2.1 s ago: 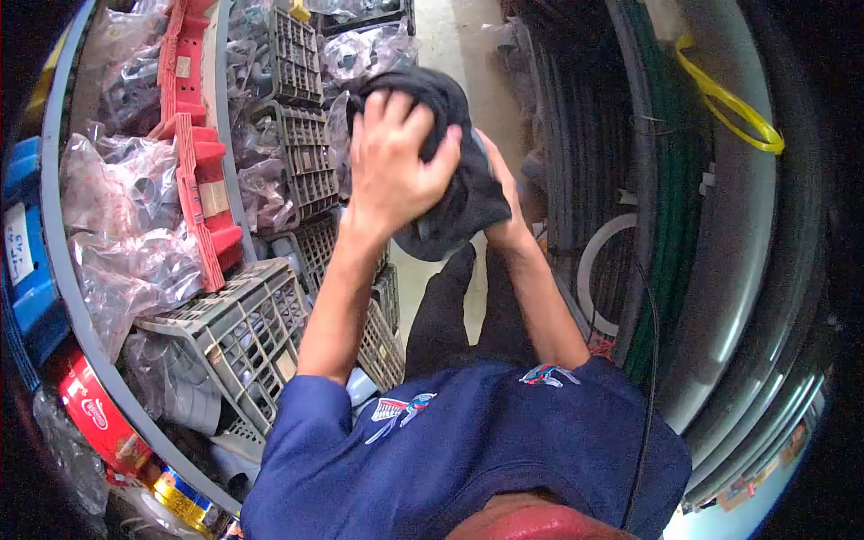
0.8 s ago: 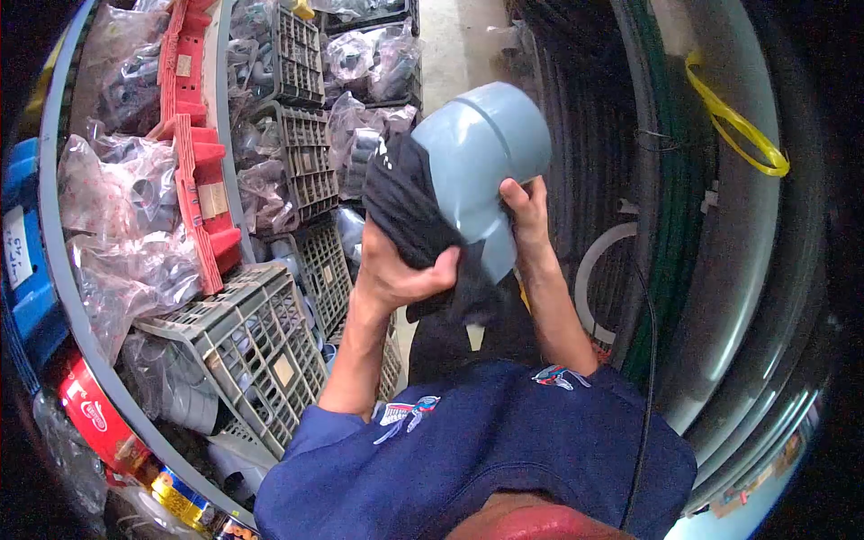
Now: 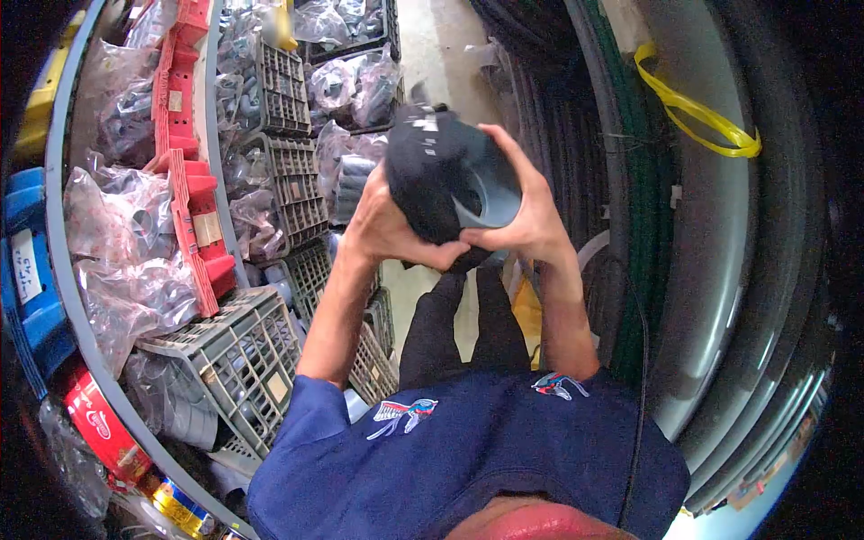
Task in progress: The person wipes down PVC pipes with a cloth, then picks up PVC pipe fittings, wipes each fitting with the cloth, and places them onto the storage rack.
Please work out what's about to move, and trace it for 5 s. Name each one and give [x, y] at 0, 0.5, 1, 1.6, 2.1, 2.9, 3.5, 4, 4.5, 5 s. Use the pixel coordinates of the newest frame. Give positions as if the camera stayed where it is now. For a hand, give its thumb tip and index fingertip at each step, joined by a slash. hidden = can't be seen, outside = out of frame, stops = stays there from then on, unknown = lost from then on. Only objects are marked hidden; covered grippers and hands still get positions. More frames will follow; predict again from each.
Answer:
black cloth: [429, 169] [443, 230] [425, 228] [421, 234] [413, 226] [406, 266] [384, 306] [412, 290] [431, 260] [413, 303]
grey PVC elbow fitting: [486, 186] [471, 170] [460, 185] [464, 227] [476, 149] [469, 158] stops
left hand: [461, 236]/[450, 155] [404, 170]/[437, 151] [445, 250]/[419, 205] [418, 235]/[417, 236] [412, 236]/[409, 236] [405, 268]/[405, 269] [339, 402]/[320, 372] [223, 372]/[235, 368] [210, 384]/[209, 383] [184, 461]/[172, 449]
right hand: [469, 231]/[489, 127] [482, 207]/[517, 124] [505, 174]/[489, 159] [482, 210]/[490, 202] [489, 149]/[491, 149] [438, 192]/[436, 192] [367, 257]/[364, 274] [417, 235]/[400, 249] [444, 204]/[423, 217] [387, 227]/[379, 268]

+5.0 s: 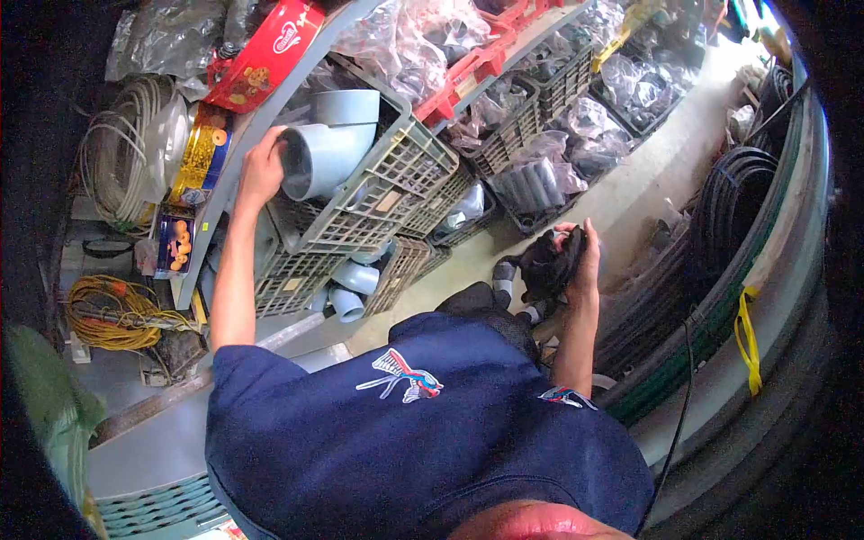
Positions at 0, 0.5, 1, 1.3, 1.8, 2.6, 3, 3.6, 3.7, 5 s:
black cloth: [551, 263] [483, 244] [566, 232] [547, 217] [546, 152] [565, 230] [557, 245] [537, 222] [545, 215] [528, 217]
grey PVC elbow fitting: [328, 146] [451, 163] [626, 174] [636, 182] [614, 238] [579, 255] [575, 239] [556, 254] [550, 258] [559, 255]
left hand: [280, 143]/[287, 127] [362, 145]/[372, 121] [546, 214]/[554, 191] [519, 204]/[530, 176] [532, 176]/[553, 147] [566, 220]/[579, 213] [557, 240]/[564, 213] [544, 218]/[552, 214] [548, 223]/[552, 219] [534, 230]/[545, 215]
right hand: [590, 218]/[560, 228] [540, 209]/[502, 163] [661, 217]/[631, 177] [683, 234]/[646, 180] [650, 267]/[622, 225] [601, 274]/[596, 245] [571, 253]/[599, 247] [559, 263]/[576, 240] [559, 265]/[570, 242] [577, 264]/[565, 255]

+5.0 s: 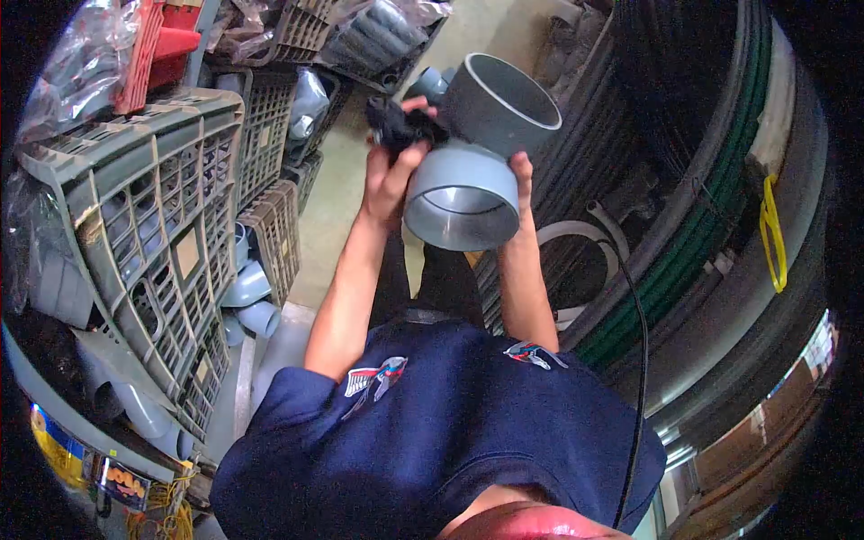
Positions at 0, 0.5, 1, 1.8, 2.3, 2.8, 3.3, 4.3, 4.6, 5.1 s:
black cloth: [401, 126] [430, 119] [458, 63] [387, 115] [408, 76] [366, 200] [464, 145] [439, 79] [396, 119] [426, 111]
grey PVC elbow fitting: [479, 155] [486, 140] [474, 171] [461, 177] [494, 108] [464, 139] [514, 127] [435, 172] [480, 134] [405, 120]
left hand: [424, 148]/[427, 104] [468, 144]/[455, 48] [472, 98]/[494, 56] [401, 141]/[409, 100] [438, 124]/[442, 65] [401, 181]/[378, 145] [486, 143]/[492, 68] [456, 91]/[454, 63] [418, 129]/[410, 100] [431, 101]/[421, 79]
right hand: [514, 156]/[478, 131] [479, 169]/[516, 94] [491, 210]/[483, 108] [463, 214]/[469, 112] [557, 149]/[463, 130] [528, 159]/[445, 124] [474, 182]/[510, 119] [446, 199]/[451, 141] [489, 149]/[487, 126] [518, 168]/[548, 80]

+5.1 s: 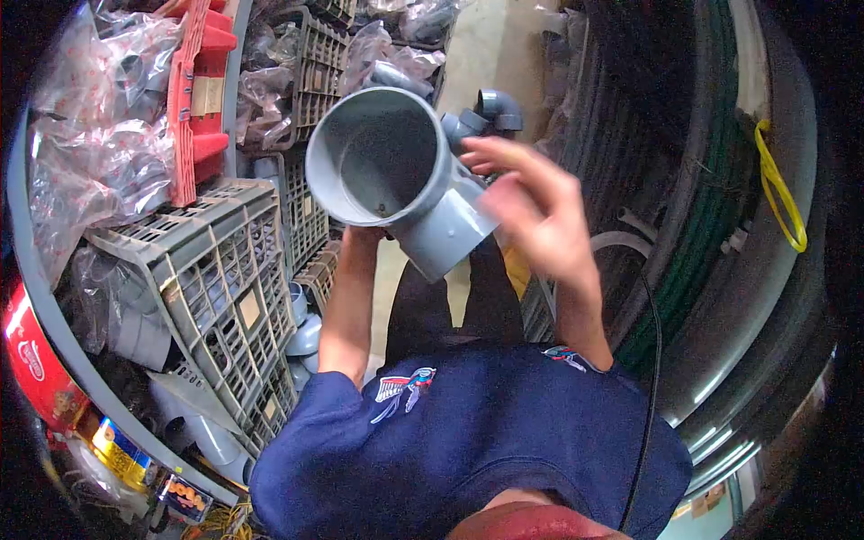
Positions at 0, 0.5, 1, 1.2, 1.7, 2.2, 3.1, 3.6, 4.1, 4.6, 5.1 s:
black cloth: [417, 171] [440, 159] [466, 145] [468, 173] [496, 191] [406, 235] [485, 150] [479, 208] [490, 186] [459, 156] [524, 210]
grey PVC elbow fitting: [402, 182] [395, 173] [380, 186] [403, 191] [437, 200] [431, 162] [426, 168] [411, 181] [444, 171] [418, 194] [432, 190]
left hand: [411, 165]/[413, 141] [387, 167]/[403, 135] [324, 211]/[350, 167] [349, 200]/[367, 161] [401, 197]/[395, 160] [387, 184]/[415, 162] [402, 172]/[384, 144] [362, 185]/[399, 161] [427, 190]/[414, 132] [433, 212]/[426, 156] [413, 225]/[409, 176]
right hand: [467, 210]/[480, 127] [437, 176]/[444, 155] [464, 154]/[473, 142] [448, 182]/[464, 152] [481, 199]/[495, 177] [460, 248]/[438, 208] [467, 185]/[482, 186] [517, 205]/[506, 166] [470, 176]/[505, 143] [456, 193]/[430, 146] [516, 196]/[489, 159]

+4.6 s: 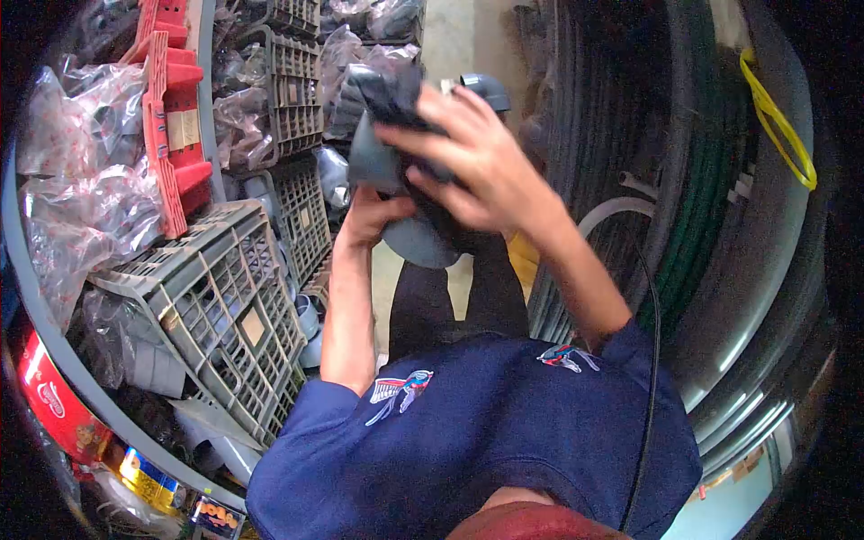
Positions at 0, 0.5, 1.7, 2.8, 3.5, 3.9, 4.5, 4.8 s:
black cloth: [419, 142] [503, 187] [493, 192] [500, 221] [305, 238] [364, 191] [462, 161] [504, 201]
grey PVC elbow fitting: [398, 189] [410, 180] [455, 149] stops
left hand: [413, 204]/[401, 149] [394, 220]/[386, 172] [458, 152]/[446, 148] [436, 177]/[441, 176] [267, 224]/[310, 213] [241, 423]/[209, 400] [206, 407]/[190, 382] [404, 236]/[407, 224]
right hand: [424, 180]/[385, 137] [490, 173]/[459, 140] [493, 193]/[490, 193] [510, 205]/[499, 200] [355, 209]/[340, 179] [347, 178]/[337, 188] [468, 136]/[450, 142] [515, 174]/[521, 176]

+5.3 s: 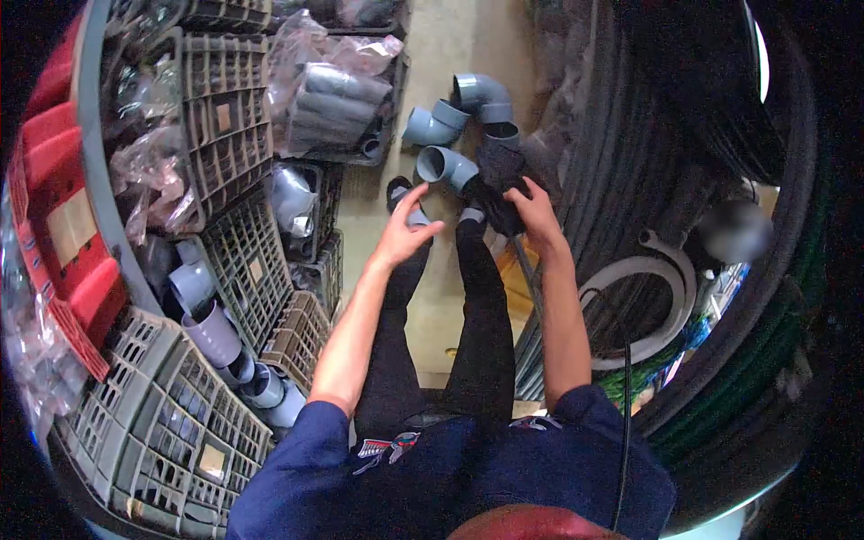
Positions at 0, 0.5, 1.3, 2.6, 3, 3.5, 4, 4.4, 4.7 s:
black cloth: [499, 186] [412, 188] [366, 159] hidden hidden hidden hidden [294, 365] [294, 365]
grey PVC elbow fitting: [447, 167] [447, 167] [447, 167] [457, 230] [280, 475] outside [135, 473] [147, 433] hidden
left hand: [439, 229]/[424, 188] [430, 210]/[444, 180] [374, 169]/[370, 161] [385, 275]/[359, 249] outside/[220, 465] outside [182, 533]/[124, 516] [188, 483]/[131, 468] [176, 401]/[139, 399]
right hand: [504, 192]/[511, 179] [460, 218]/[466, 147] [383, 168]/[382, 142] [485, 267]/[488, 254] outside unknown

